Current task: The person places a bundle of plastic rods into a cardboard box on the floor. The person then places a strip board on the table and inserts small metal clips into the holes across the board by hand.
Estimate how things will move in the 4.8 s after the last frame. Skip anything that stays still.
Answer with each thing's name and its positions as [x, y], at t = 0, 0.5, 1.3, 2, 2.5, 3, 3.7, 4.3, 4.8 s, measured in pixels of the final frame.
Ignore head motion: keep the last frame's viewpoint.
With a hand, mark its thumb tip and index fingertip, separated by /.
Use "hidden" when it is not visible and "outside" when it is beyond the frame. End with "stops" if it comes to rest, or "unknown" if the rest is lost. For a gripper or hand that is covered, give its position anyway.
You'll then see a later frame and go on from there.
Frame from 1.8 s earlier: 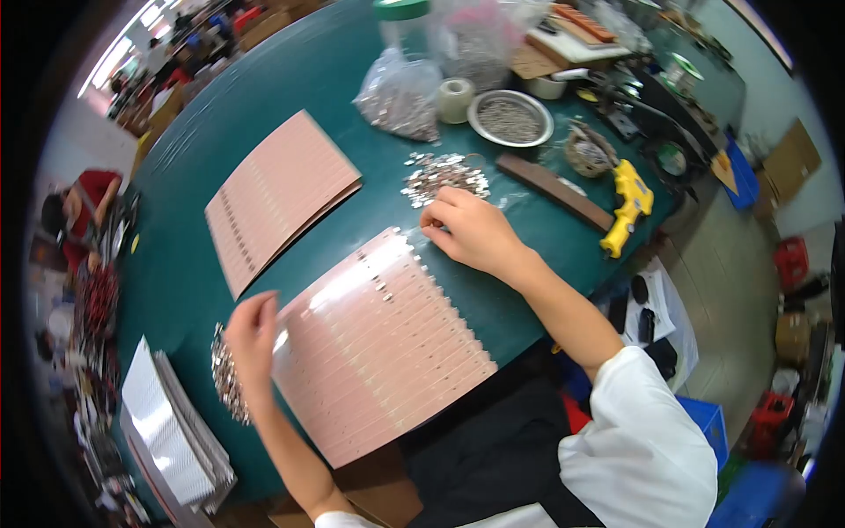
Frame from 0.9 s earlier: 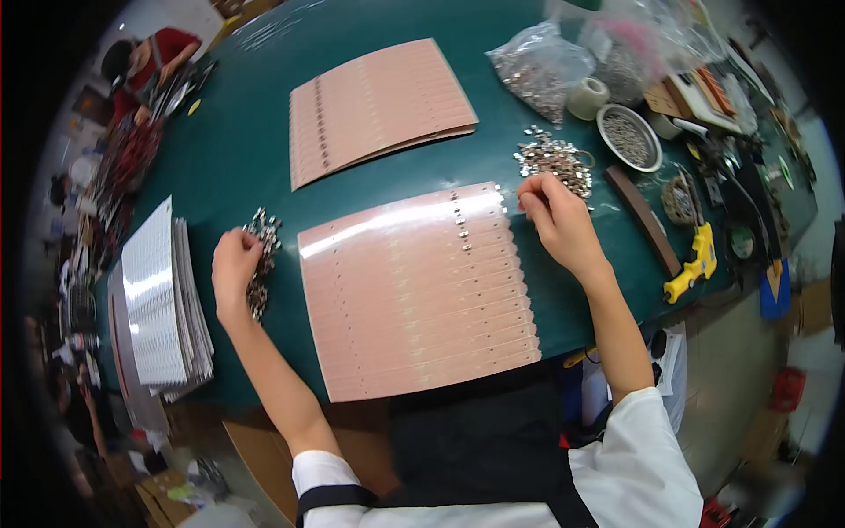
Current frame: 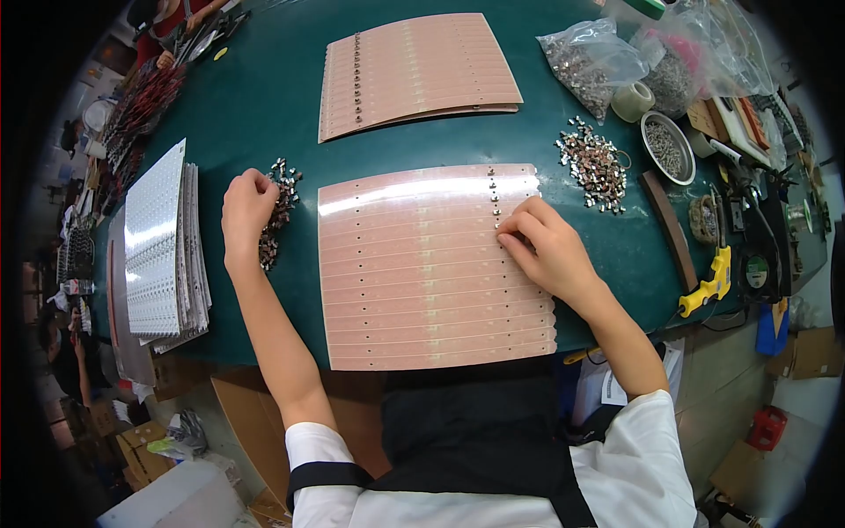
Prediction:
left hand: [269, 186]/[261, 188] [346, 156]/[351, 151] [484, 244]/[493, 235] [489, 240]/[493, 231] [482, 245]/[480, 239] [484, 242]/[484, 232] [497, 270]/[495, 265] stops
right hand: [505, 238]/[509, 230] [521, 222]/[524, 212] [591, 205]/[594, 198] [553, 231]/[547, 223] [509, 255]/[512, 248] [509, 257]/[509, 252] [588, 211]/[591, 204] [595, 208]/[595, 197] [528, 290]/[530, 280]

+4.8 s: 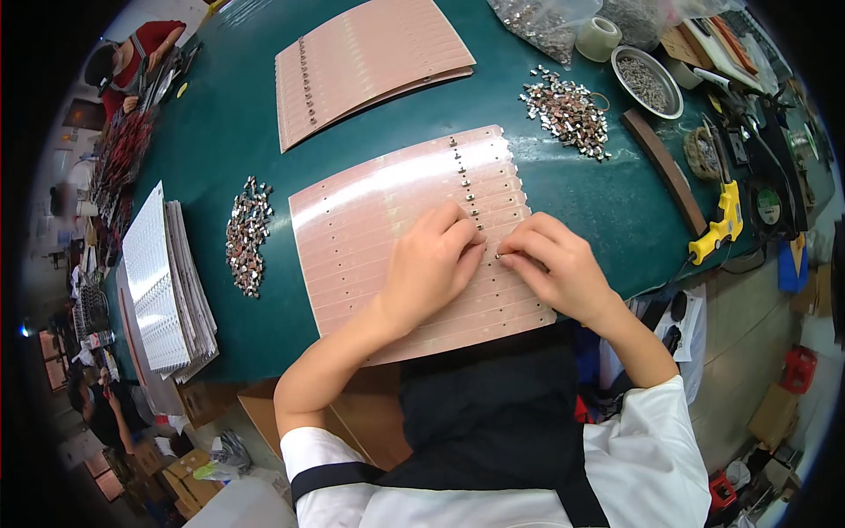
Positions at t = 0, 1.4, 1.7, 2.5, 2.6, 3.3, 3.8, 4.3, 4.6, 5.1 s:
left hand: [479, 246]/[472, 242] [241, 273]/[240, 268] [264, 239]/[261, 233] [292, 260]/[294, 247] [303, 265]/[306, 249] [478, 296]/[480, 288] [488, 287]/[486, 283] [489, 293]/[489, 287] [483, 286]/[483, 276] [491, 276]/[491, 272]
right hand: [509, 260]/[509, 249] [570, 148]/[575, 138] [566, 179]/[570, 172] [503, 277]/[497, 267] [501, 278]/[495, 269] [608, 159]/[609, 149] [567, 248]/[562, 237] [515, 308]/[514, 299] [510, 312]/[504, 298] [585, 196]/[588, 187]

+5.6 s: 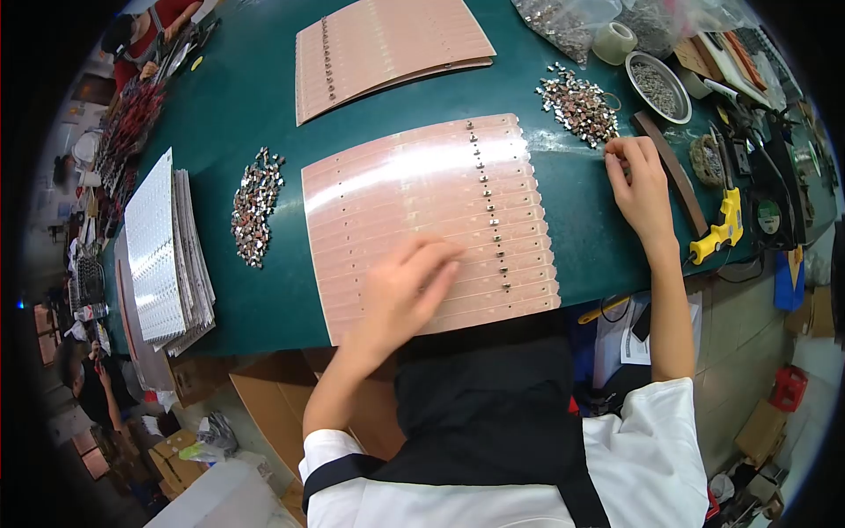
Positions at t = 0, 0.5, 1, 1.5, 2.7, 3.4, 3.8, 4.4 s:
left hand: [451, 265]/[457, 251] [254, 220]/[249, 215] [244, 211]/[240, 211] [330, 236]/[335, 223] [504, 312]/[502, 307] stops
right hand: [610, 158]/[612, 149] [534, 294]/[530, 284] [536, 291]/[528, 278] [521, 305]/[511, 292] [585, 266]/[564, 248] stops

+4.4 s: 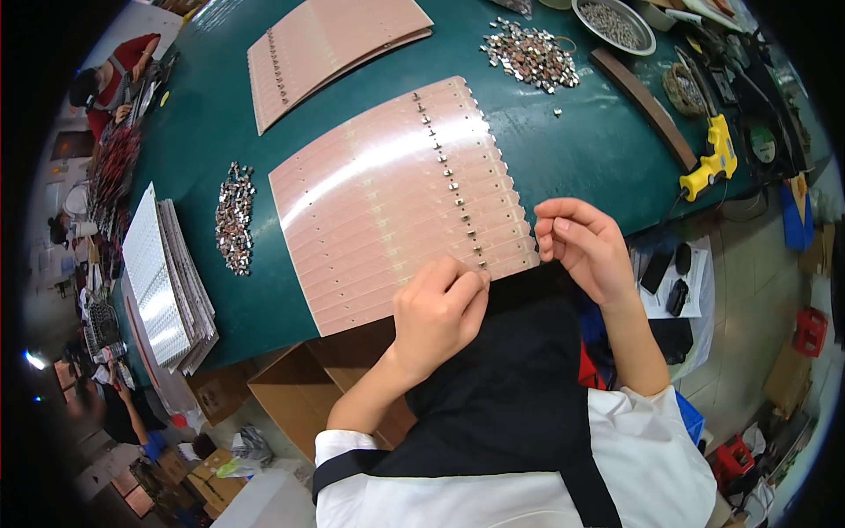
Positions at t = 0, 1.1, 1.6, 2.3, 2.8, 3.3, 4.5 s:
pink strip board with white back: [399, 206] [398, 199] [314, 27] [331, 38] stops
pink strip board with white back: [152, 280] [152, 280] [152, 280] [152, 280] [152, 280] [127, 271] [386, 211]
left hand: [480, 281]/[476, 284] [287, 297]/[270, 260] [226, 98]/[214, 85] [255, 92]/[246, 86] [210, 153]/[194, 137] [132, 302]/[132, 312] [419, 330]/[443, 339]
right hand: [560, 222]/[537, 206] [540, 198]/[524, 154] outside [414, 7]/outside [422, 15]/outside [521, 41]/[499, 37] [502, 64]/[502, 56]

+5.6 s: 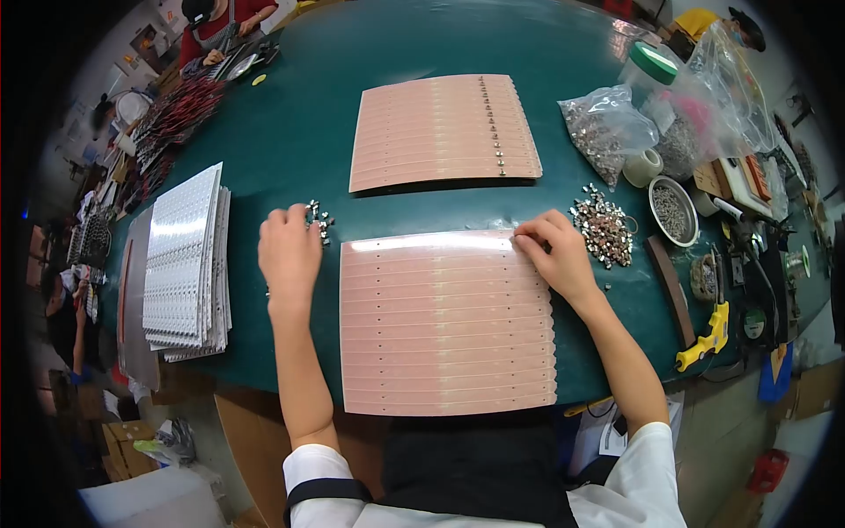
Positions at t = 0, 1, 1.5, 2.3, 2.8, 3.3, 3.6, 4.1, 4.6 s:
left hand: [311, 224]/[303, 212] [313, 227]/[310, 223] [317, 220]/[315, 217] [336, 211]/[335, 208] [341, 201]/[340, 199] [348, 205]/[348, 201] [353, 207]/[353, 201] [379, 219]/[384, 209] [384, 223]/[384, 213]
right hand: [521, 238]/[523, 232] [506, 236]/[507, 234] [535, 231]/[537, 226] [527, 238]/[524, 230] [508, 250]/[505, 244] stops

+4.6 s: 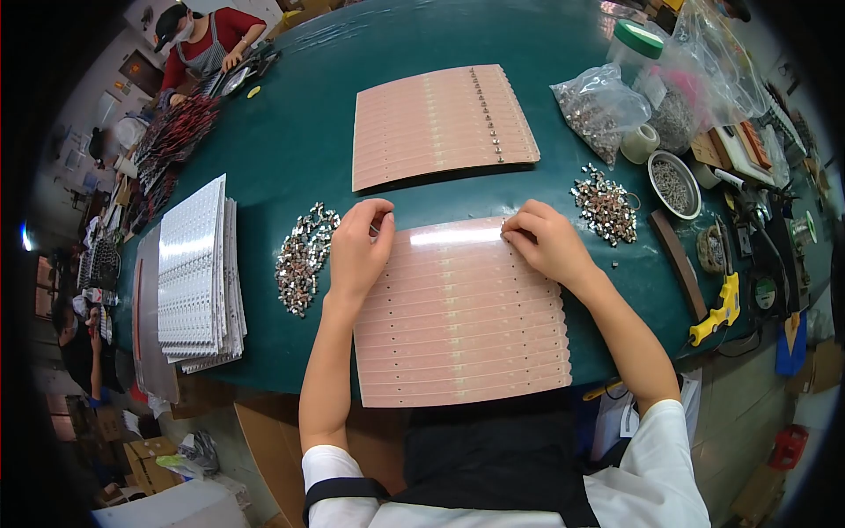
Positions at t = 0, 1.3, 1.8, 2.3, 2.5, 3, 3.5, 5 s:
left hand: [388, 218]/[387, 208] [393, 220]/[395, 210] [436, 236]/[440, 227] [510, 247]/[507, 245] [507, 245]/[505, 240] [508, 244]/[505, 243] [504, 249]/[502, 246] [316, 264]/[311, 257]
right hand: [510, 233]/[510, 230] [511, 232]/[512, 230] [559, 227]/[553, 218] [613, 258]/[619, 256] [611, 251]/[615, 250] [591, 227]/[597, 231] [568, 220]/[555, 219] [516, 259]/[521, 253]

